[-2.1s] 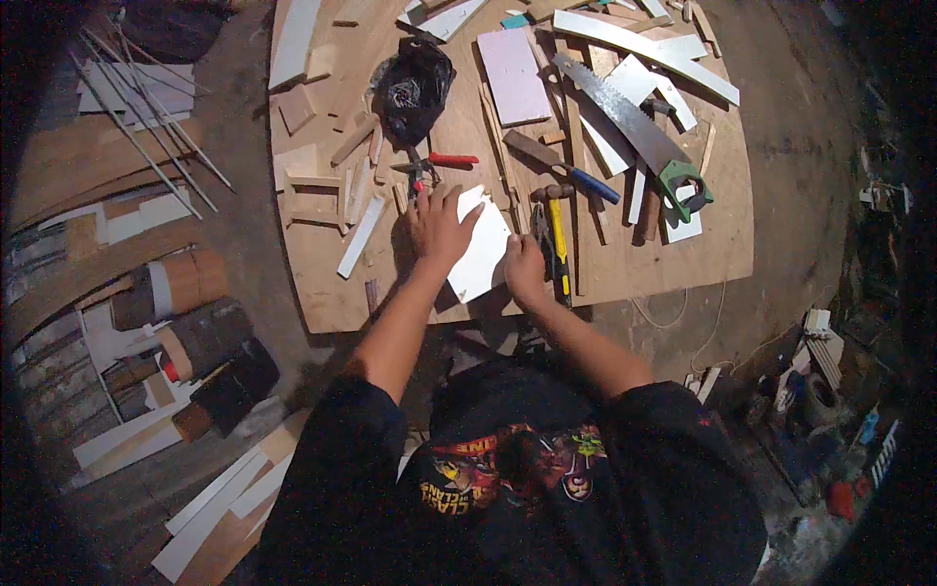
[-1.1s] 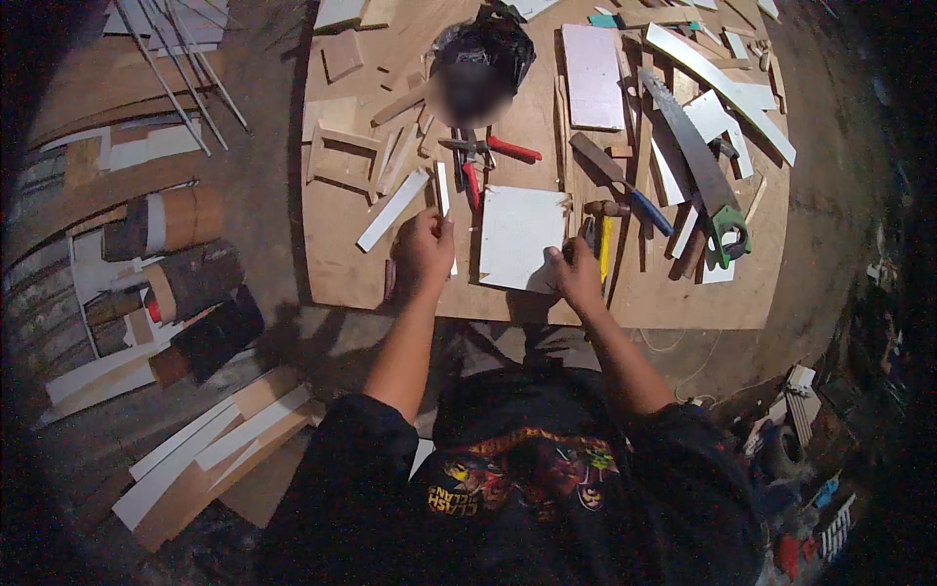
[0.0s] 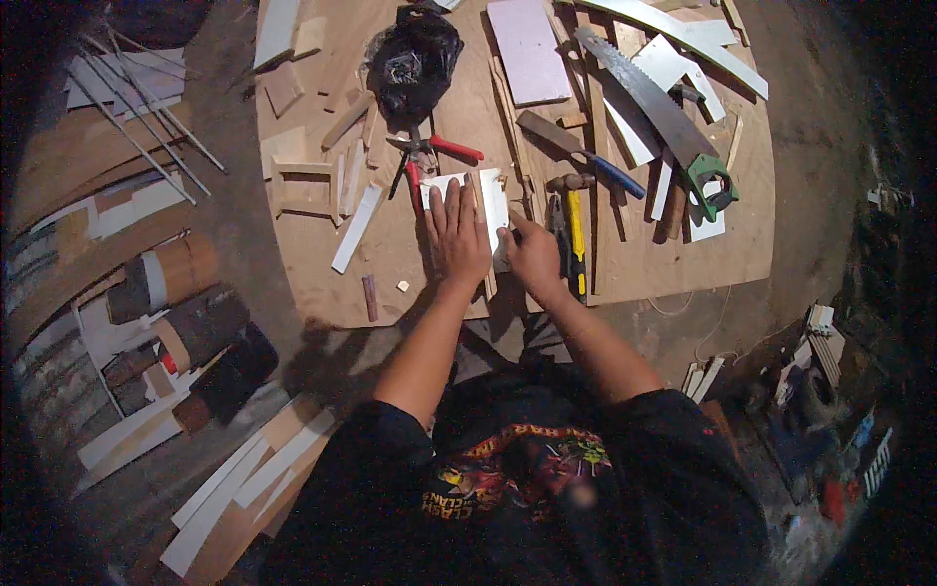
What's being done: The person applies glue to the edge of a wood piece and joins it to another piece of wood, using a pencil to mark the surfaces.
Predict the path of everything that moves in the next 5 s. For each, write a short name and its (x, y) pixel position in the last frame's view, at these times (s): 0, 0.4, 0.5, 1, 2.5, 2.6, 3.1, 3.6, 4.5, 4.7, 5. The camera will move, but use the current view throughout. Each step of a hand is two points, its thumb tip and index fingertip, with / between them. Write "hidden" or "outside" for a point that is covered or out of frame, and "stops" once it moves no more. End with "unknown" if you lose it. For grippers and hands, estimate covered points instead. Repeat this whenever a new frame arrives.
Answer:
small pencil-like marking tool: hidden hidden hidden hidden hidden hidden (529, 193) (504, 179) hidden hidden hidden
left hand: (480, 214)/(466, 183) (480, 209)/(464, 173) (482, 209)/(468, 173) (483, 205)/(469, 170) (477, 201)/(465, 167) (478, 201)/(466, 167) (479, 202)/(468, 169) (481, 207)/(470, 171) (481, 224)/(475, 168) stops
right hand: (502, 231)/(510, 212) (500, 222)/(509, 203) (500, 223)/(508, 204) (497, 222)/(504, 207) (501, 224)/(498, 201) (501, 224)/(499, 200) (530, 209)/(535, 194) (506, 192)/(506, 183) (492, 186)/(497, 181) stops

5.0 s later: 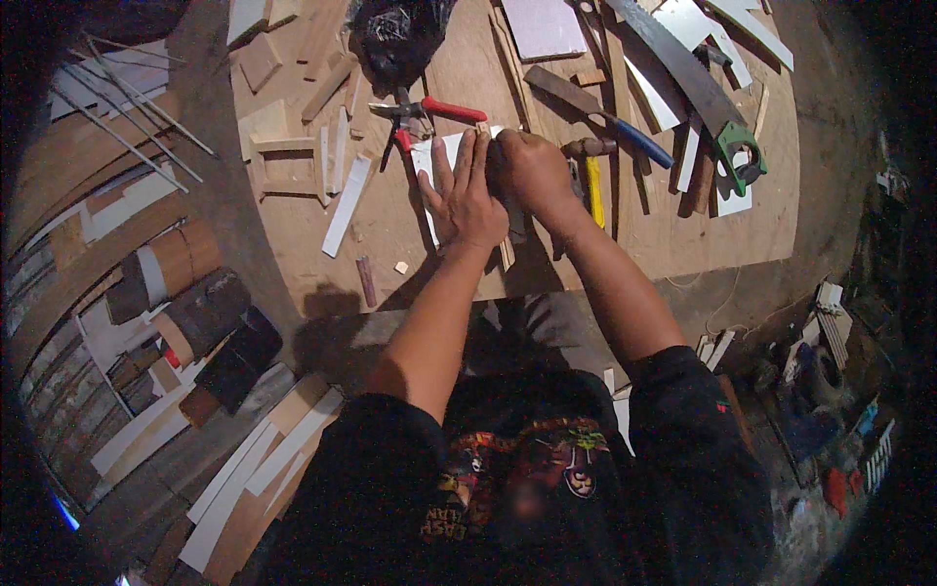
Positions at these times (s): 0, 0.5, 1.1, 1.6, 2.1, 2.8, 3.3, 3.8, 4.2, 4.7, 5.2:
narrow wooden straightedge strip: (496, 196) (493, 197) (493, 198) (490, 186) (488, 170) (492, 169) (495, 170) (493, 168) stops
small pencil-like marking tool: hidden (512, 141) (510, 144) (506, 133) (505, 118) hidden hidden hidden hidden (512, 129) hidden
left hand: (477, 195)/(480, 133) (489, 173)/(480, 135) (487, 173)/(475, 135) (482, 163)/(473, 121) (480, 148)/(470, 107) (477, 169)/(474, 105) (488, 170)/(477, 104) (484, 150)/(477, 104) (482, 145)/(473, 104) (478, 146)/(466, 104) (475, 152)/(467, 106)
right hand: (503, 153)/(508, 147) (515, 151)/(516, 143) (512, 154)/(507, 141) (507, 146)/(509, 139) (503, 131)/(505, 122) (493, 127)/(498, 117) (500, 142)/(499, 131) (512, 184)/(510, 171) (520, 218)/(516, 207) (516, 141)/(517, 131) (494, 122)/(497, 113)

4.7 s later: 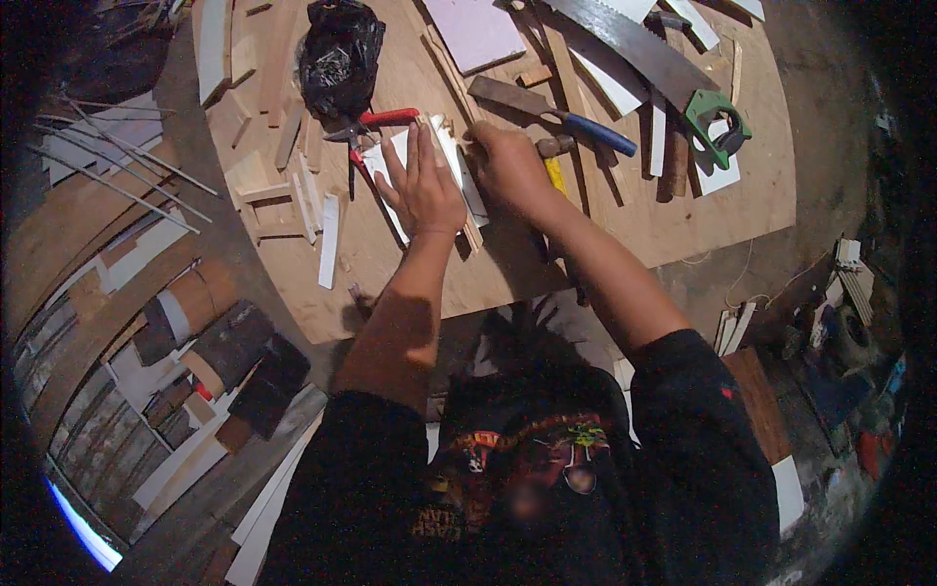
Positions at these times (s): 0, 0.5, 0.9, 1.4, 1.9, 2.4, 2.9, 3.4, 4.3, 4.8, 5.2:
right hand: (474, 153)/(474, 142) (450, 138)/(451, 129) (451, 141)/(454, 133) (465, 171)/(468, 165) (458, 147)/(461, 135) (456, 149)/(462, 142) (476, 197)/(477, 191) (490, 226)/(489, 215) (462, 156)/(467, 152) (492, 226)/(490, 215) (457, 144)/(458, 134)

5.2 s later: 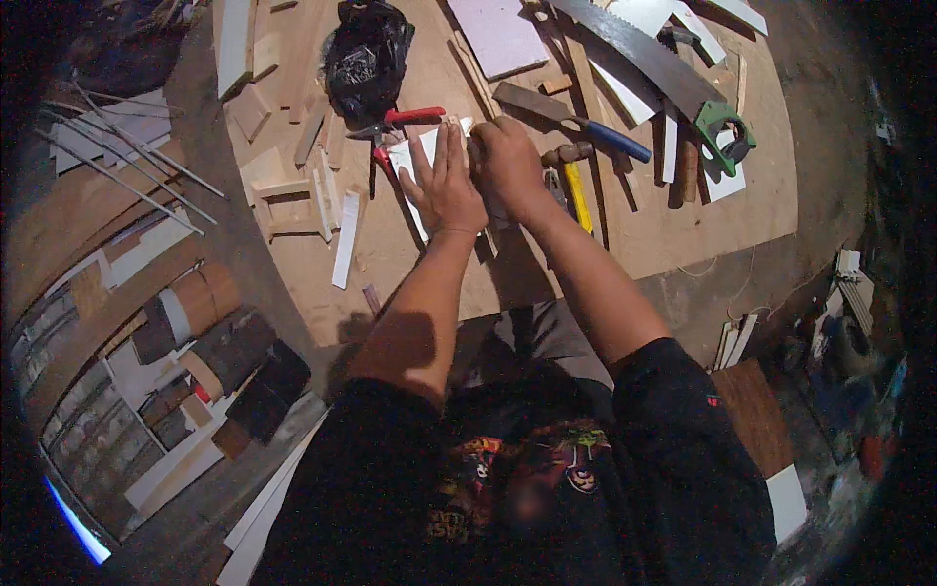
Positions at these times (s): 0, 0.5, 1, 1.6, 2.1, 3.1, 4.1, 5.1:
white square board: (444, 182) (444, 182) (444, 182) (444, 182) (444, 182) (444, 182) (444, 182) (437, 209)
narrow wooden straightedge strip: (474, 186) (475, 187) (476, 187) (475, 186) (477, 185) (472, 183) (388, 213) (390, 217)
small pencil-like marking tool: hidden hidden hidden (498, 149) (505, 171) (517, 213) (543, 168) hidden
left hand: (461, 171)/(451, 124) (462, 170)/(453, 124) (466, 163)/(452, 127) (464, 162)/(452, 125) (462, 176)/(456, 127) (464, 164)/(450, 127) (424, 210)/(403, 205) (392, 201)/(407, 203)
right hand: (478, 148)/(480, 138) (484, 161)/(488, 158) (505, 230)/(507, 223) (502, 168)/(501, 154) (479, 147)/(484, 141) (526, 227)/(520, 211) (542, 171)/(551, 163) (452, 215)/(445, 153)

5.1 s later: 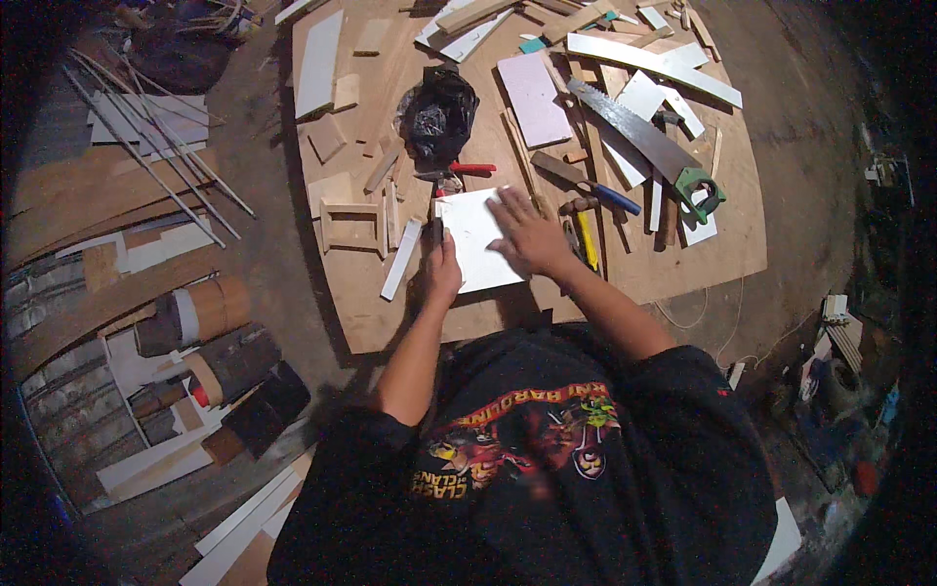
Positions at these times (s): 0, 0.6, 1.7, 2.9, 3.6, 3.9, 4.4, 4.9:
white square board: (483, 240) (507, 234) (505, 230) (489, 224) (498, 223) (496, 222) (530, 278) (589, 220)
narrow wooden straightedge strip: (438, 246) (439, 254) (438, 246) (500, 227) (508, 214) (506, 213) (570, 253) (641, 203)
red-handled snips: (448, 177) (448, 177) (448, 177) (448, 177) (424, 179) stops
left hand: (445, 232)/(451, 237) (469, 244)/(460, 240) (446, 237)/(429, 224) (474, 215)/(454, 204) (452, 210)/(436, 190) (492, 226)/(473, 200) (520, 286)/(502, 263) (495, 254)/(485, 227)
right hand: (493, 246)/(493, 199) (537, 222)/(547, 222) (518, 281)/(533, 229) (500, 265)/(521, 232) (530, 247)/(522, 210) (531, 246)/(525, 212) (570, 276)/(580, 264) (631, 223)/(635, 220)

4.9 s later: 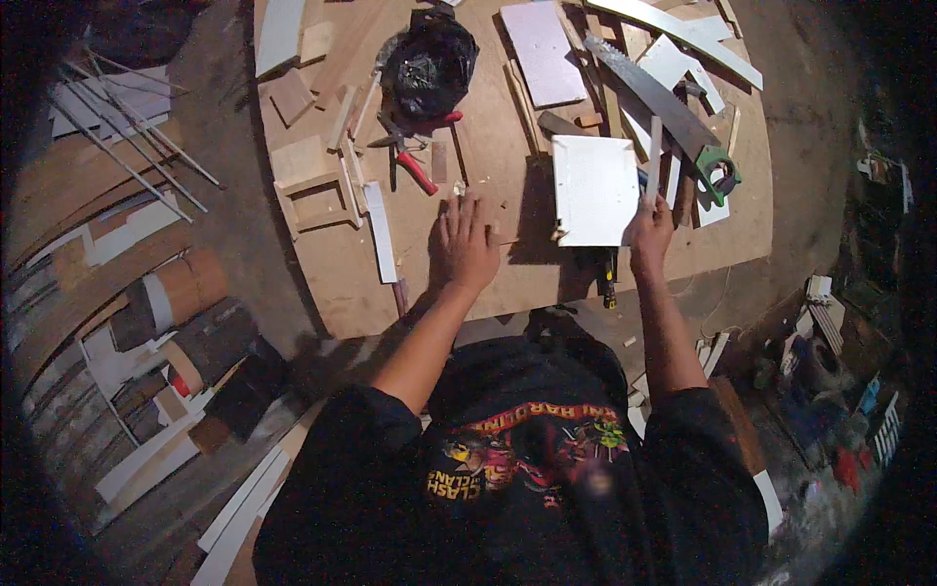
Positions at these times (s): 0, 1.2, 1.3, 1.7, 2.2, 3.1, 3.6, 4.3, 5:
white square board: (596, 190) (481, 204) (481, 202) (492, 183) stops
narrow wooden straightedge strip: (653, 176) (517, 187) (511, 190) (515, 178) (511, 188) stops
left hand: (491, 227)/(479, 196) (494, 201)/(465, 176) (491, 205)/(460, 184) (492, 179)/(479, 157) (507, 180)/(500, 148) unknown
right hand: (642, 198)/(644, 194) (527, 221)/(539, 204) (522, 220)/(535, 203) (527, 211)/(535, 183) (510, 229)/(527, 199) (518, 244)/(532, 227) (518, 245)/(531, 229) (517, 248)/(529, 231) (557, 222)/(557, 197)

